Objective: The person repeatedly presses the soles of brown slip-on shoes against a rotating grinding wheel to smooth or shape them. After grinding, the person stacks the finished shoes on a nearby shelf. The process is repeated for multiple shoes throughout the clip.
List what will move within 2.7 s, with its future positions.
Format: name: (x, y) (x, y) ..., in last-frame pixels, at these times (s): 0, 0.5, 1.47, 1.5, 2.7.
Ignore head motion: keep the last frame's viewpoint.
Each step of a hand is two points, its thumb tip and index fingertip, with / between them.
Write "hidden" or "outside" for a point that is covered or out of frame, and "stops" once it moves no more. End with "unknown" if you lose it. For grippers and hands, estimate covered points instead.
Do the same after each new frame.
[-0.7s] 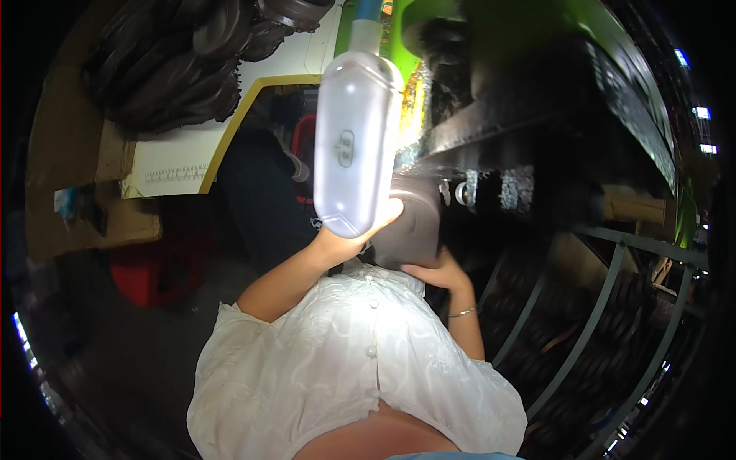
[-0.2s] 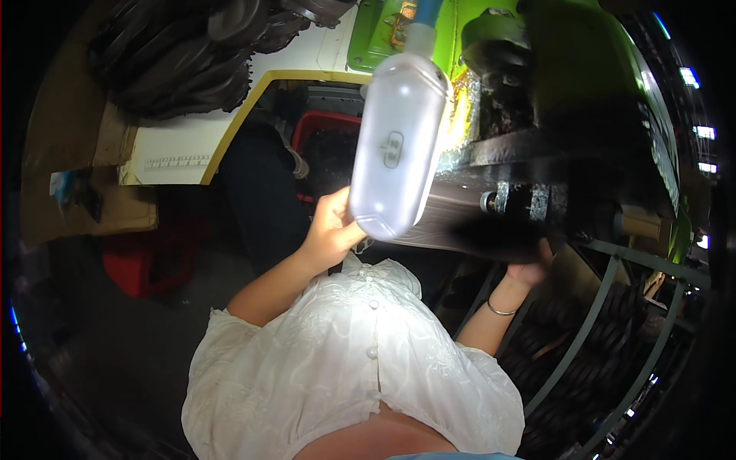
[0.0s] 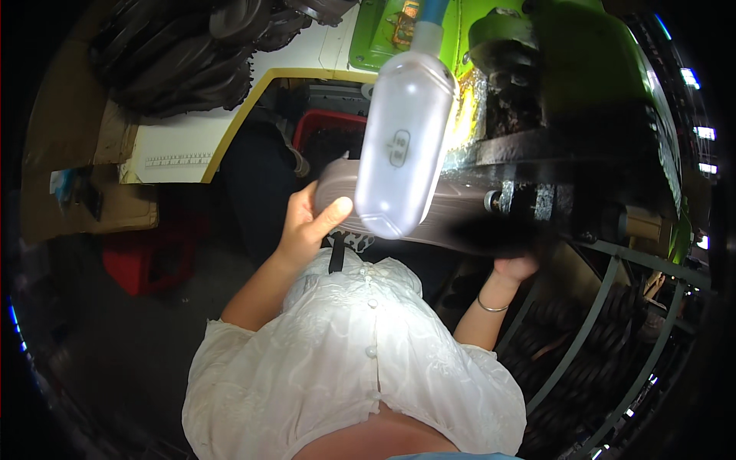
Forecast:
brown slip-on shoe: (425, 209) (371, 216) (416, 221) (416, 222) (410, 208)
left hand: (345, 204)/(353, 185) (270, 217)/(280, 195) (423, 198)/(420, 177) (425, 196)/(420, 176) (323, 213)/(322, 193)
right hand: (525, 240)/(536, 209) (484, 218)/(480, 185) (421, 216)/(416, 176) (425, 224)/(416, 176) (543, 191)/(539, 160)

